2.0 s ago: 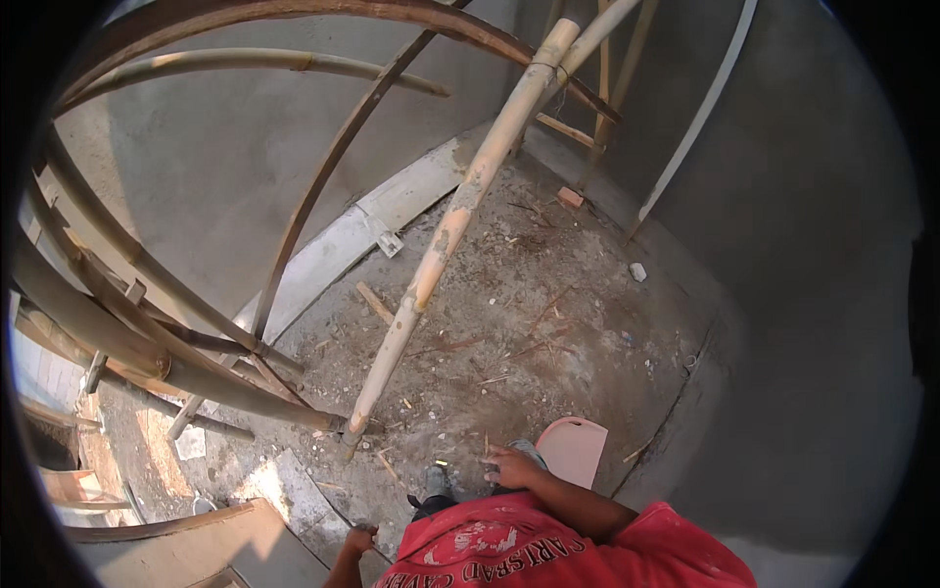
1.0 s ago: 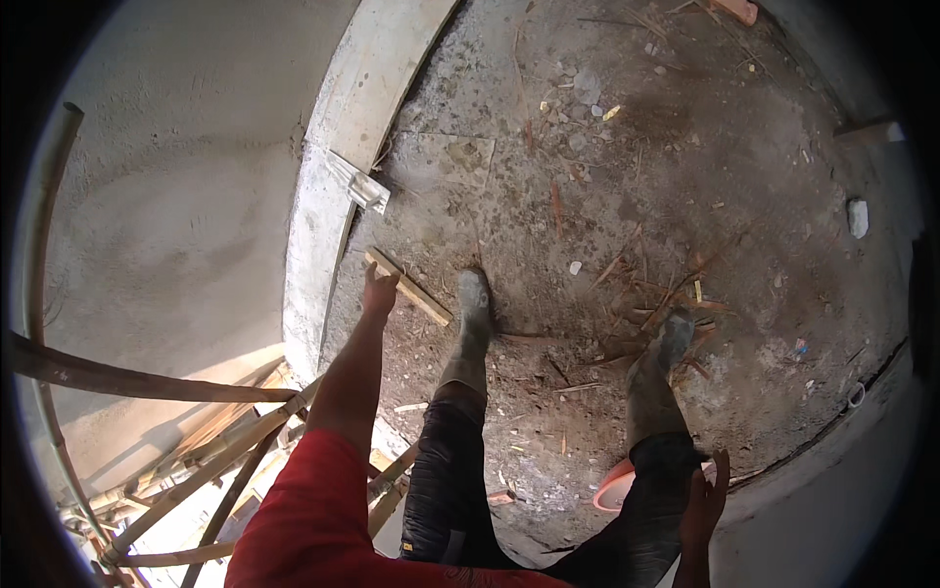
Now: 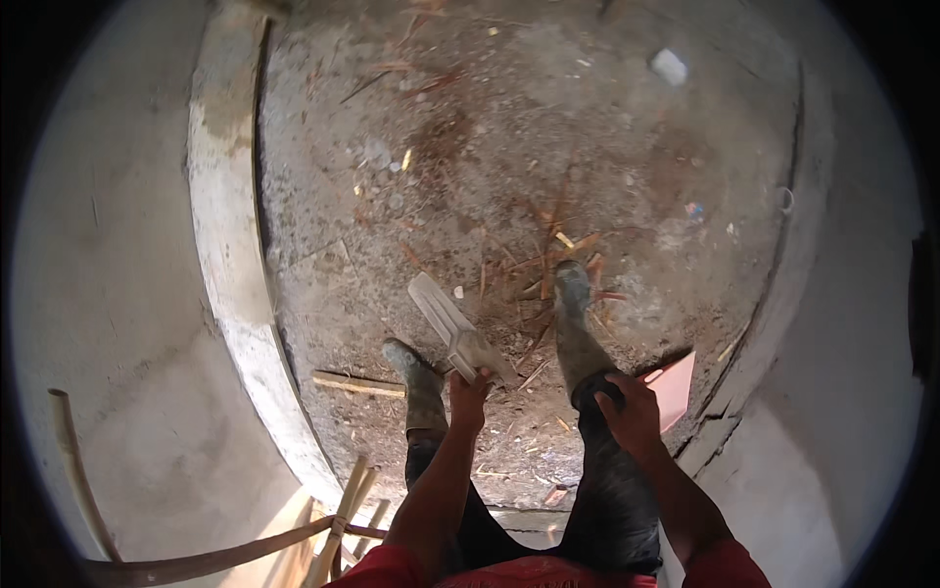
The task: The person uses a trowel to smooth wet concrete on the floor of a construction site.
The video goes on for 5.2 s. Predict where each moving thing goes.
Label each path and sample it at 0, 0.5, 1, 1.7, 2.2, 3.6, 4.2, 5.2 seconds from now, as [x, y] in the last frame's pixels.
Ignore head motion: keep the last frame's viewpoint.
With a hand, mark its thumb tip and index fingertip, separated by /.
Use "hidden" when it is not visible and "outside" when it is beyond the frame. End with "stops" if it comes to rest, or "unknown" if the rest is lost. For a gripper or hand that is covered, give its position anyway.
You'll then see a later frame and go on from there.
metal plastering trowel: [461, 332] [706, 433] [530, 574] [539, 567] [490, 545] [481, 510] [497, 504] [496, 518]
left hand: [483, 372]/[475, 365] [600, 527]/[614, 497] [585, 553]/[584, 525] [636, 550]/[645, 529] [643, 519]/[645, 500] [609, 545]/[615, 536] [616, 540]/[623, 529] [632, 409]/[628, 395]
right hand: [598, 399]/[611, 380] [687, 478]/[687, 466] [539, 571]/[533, 569] [552, 576]/[538, 571] [505, 562]/[488, 558] [493, 514]/[491, 507] [505, 510]/[509, 504] [494, 519]/[490, 517]

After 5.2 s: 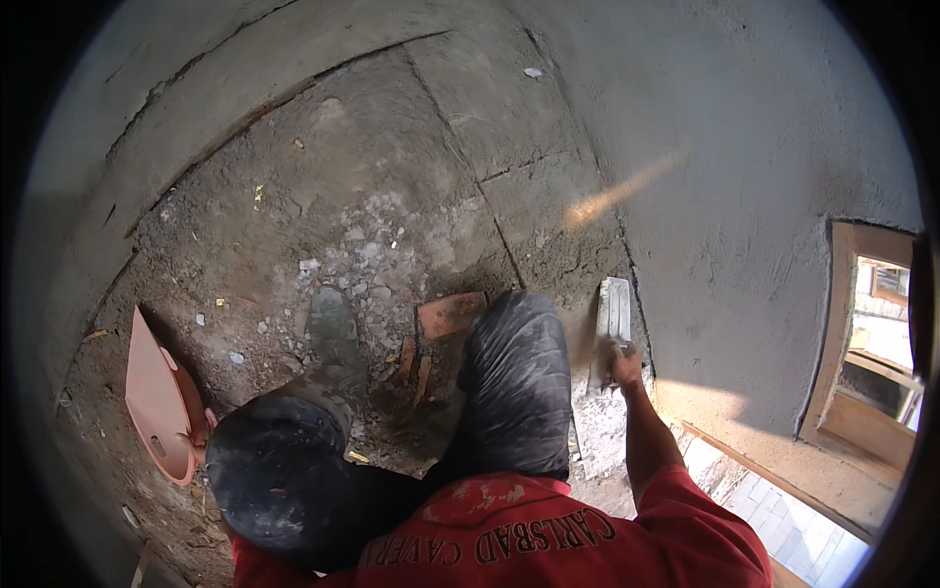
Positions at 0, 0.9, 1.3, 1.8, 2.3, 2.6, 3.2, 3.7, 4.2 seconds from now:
metal plastering trowel: [614, 326] [545, 279] [573, 305] [511, 260] [506, 247] [498, 234] [475, 302] [463, 264] [471, 238]
pink plastic dustpan: [164, 404] [334, 213] [369, 265] [362, 261] [349, 261] [277, 302] [246, 271] [210, 265] [184, 246]
left hand: [189, 419]/[197, 416] [258, 281]/[240, 240] [317, 361]/[287, 325] [313, 348]/[285, 313] [287, 366]/[263, 330] [234, 424]/[198, 383] [199, 426]/[161, 386] [191, 397]/[177, 368] [181, 383]/[174, 365]
right hand: [608, 347]/[610, 345] [527, 242]/[538, 248] [555, 326]/[566, 329] [494, 286]/[506, 283] [486, 259]/[494, 255] [480, 255]/[484, 246] [473, 325]/[482, 317] [457, 288]/[470, 285] [454, 252]/[470, 249]

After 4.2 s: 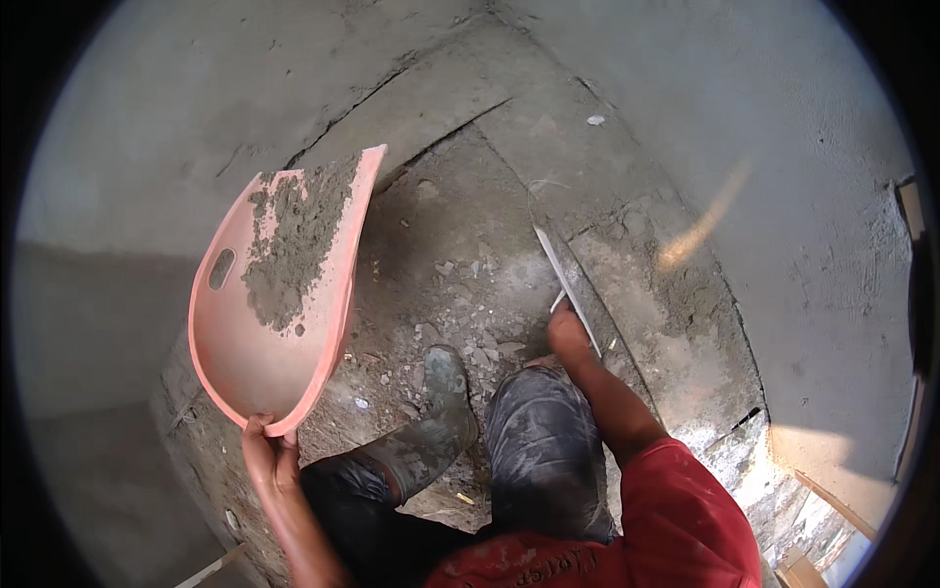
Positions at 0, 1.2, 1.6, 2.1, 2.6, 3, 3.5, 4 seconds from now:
metal plastering trowel: [567, 287] [482, 268] [580, 360] [696, 383] [682, 335] [657, 335] [688, 313] [692, 338]
pink plastic dustpan: [279, 291] [268, 275] [302, 316] [466, 360] [496, 360] [492, 355] [481, 347] [475, 353]
left hand: [267, 412]/[262, 396] [244, 374]/[245, 363] [264, 452]/[253, 423] [397, 486]/[373, 448] [449, 470]/[427, 446] [430, 454]/[412, 431] [426, 441]/[417, 418] [424, 446]/[411, 421]
right hand: [551, 301]/[567, 297] [487, 299]/[496, 292] [579, 394]/[580, 377] [684, 409]/[680, 407] [668, 325]/[669, 326] [641, 370]/[649, 362] [700, 286]/[694, 294] [683, 353]/[684, 361]

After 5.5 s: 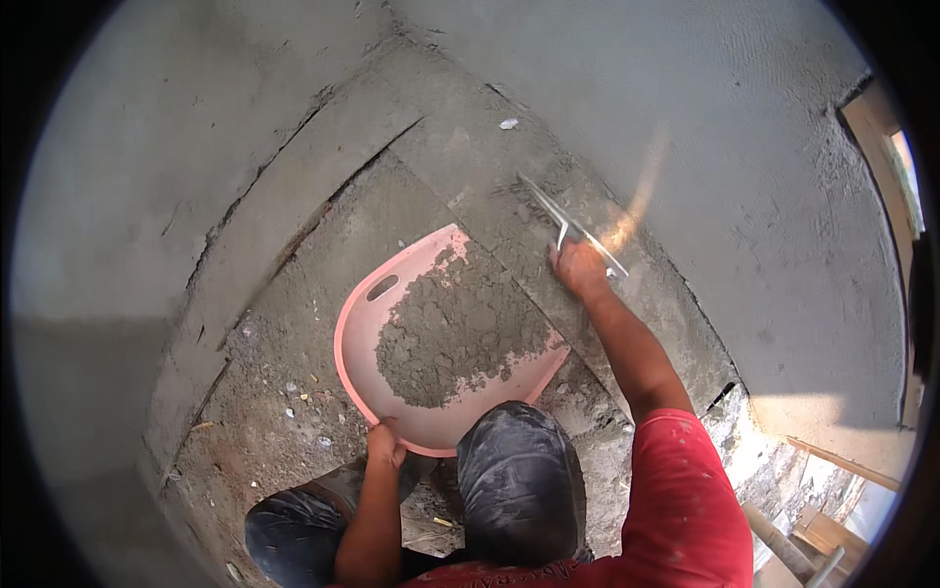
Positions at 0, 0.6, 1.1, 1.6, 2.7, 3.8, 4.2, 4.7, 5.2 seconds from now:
metal plastering trowel: [571, 225] [551, 343] [605, 294] [603, 284] [601, 249] [553, 260] [547, 231] [526, 225] [478, 244]
pink plastic dustpan: [444, 341] [435, 346] [417, 356] [393, 238] [391, 264] [400, 272] [400, 272] [385, 266] [369, 276]
left hand: [395, 421]/[389, 406] [397, 424]/[390, 409] [388, 461]/[388, 439] [368, 349]/[370, 344] [326, 338]/[329, 337] unknown
right hand: [552, 247]/[567, 253] [538, 372]/[556, 368] [589, 313]/[603, 319] [587, 302]/[603, 313] [585, 254]/[601, 264] [556, 277]/[568, 253] [541, 219]/[567, 230] [496, 240]/[517, 252] [470, 258]/[487, 267]

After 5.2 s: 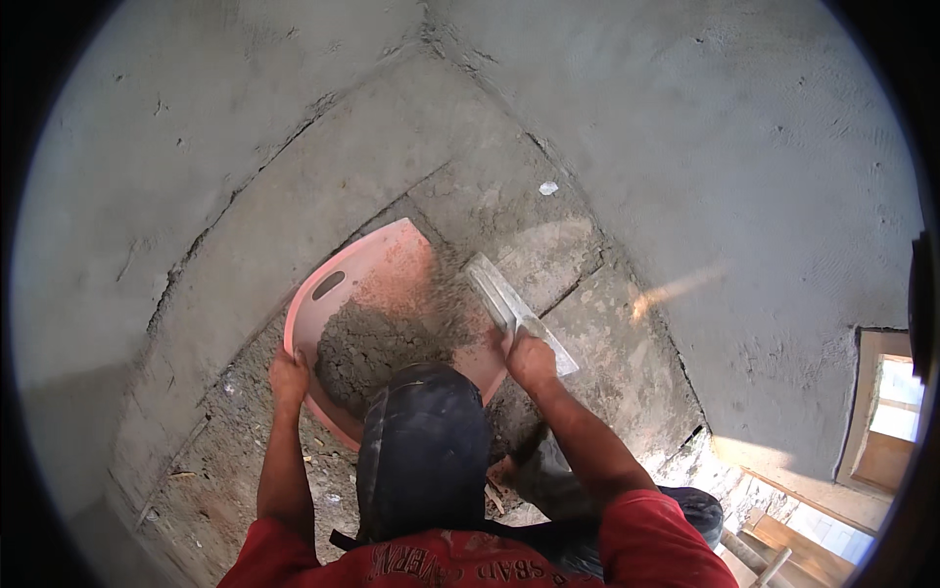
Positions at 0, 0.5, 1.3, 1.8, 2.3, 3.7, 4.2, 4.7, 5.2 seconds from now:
metal plastering trowel: [519, 315] [527, 289] [619, 289] [572, 218] [582, 165] [480, 119] [480, 83] [509, 212] [504, 222]
left hand: [296, 350]/[282, 342] [309, 341]/[296, 339] [296, 306]/[274, 298] [325, 249]/[283, 231] unknown
right hand: [513, 331]/[523, 336] [519, 291]/[532, 295] [621, 305]/[637, 290] [566, 191]/[583, 188] [568, 179]/[587, 181] [475, 127]/[490, 117] [469, 85]/[486, 81] [505, 233]/[519, 216] [498, 240]/[513, 230]

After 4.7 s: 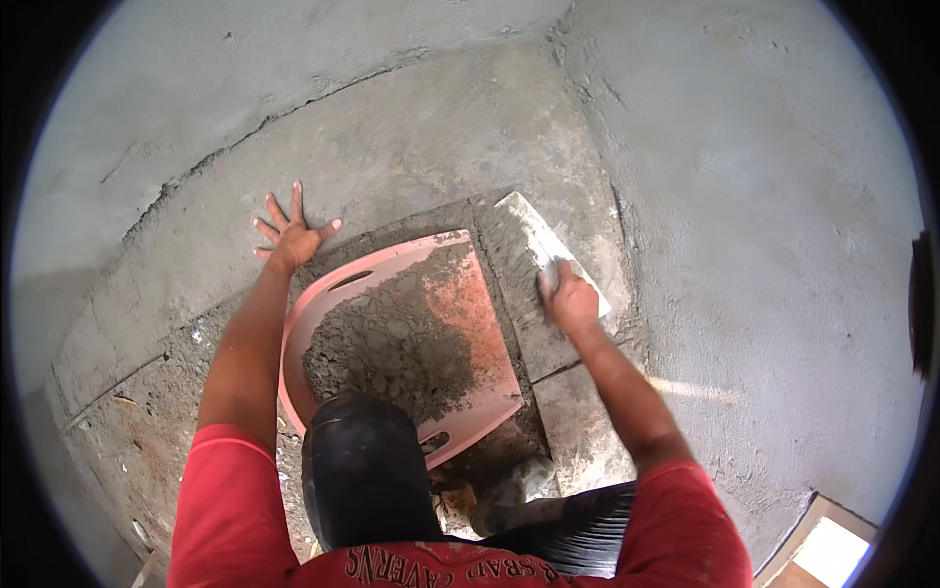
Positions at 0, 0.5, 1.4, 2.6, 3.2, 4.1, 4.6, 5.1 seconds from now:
metal plastering trowel: [554, 256] [544, 263] [565, 178] [401, 234] [594, 427] [152, 494] hidden hidden
pink plastic dustpan: [401, 347] [408, 341] [322, 366] [327, 374] [352, 397] [121, 537] outside [150, 573]
left hand: [342, 223]/[296, 185] [289, 340]/[285, 343] [241, 426]/[255, 423] [246, 434]/[261, 440] [338, 509]/[334, 492] outside unknown
right hand: [542, 277]/[560, 263] [532, 281]/[548, 274] [547, 178]/[568, 190] [415, 267]/[426, 261] [610, 448]/[623, 435] [188, 558]/[183, 516] unknown

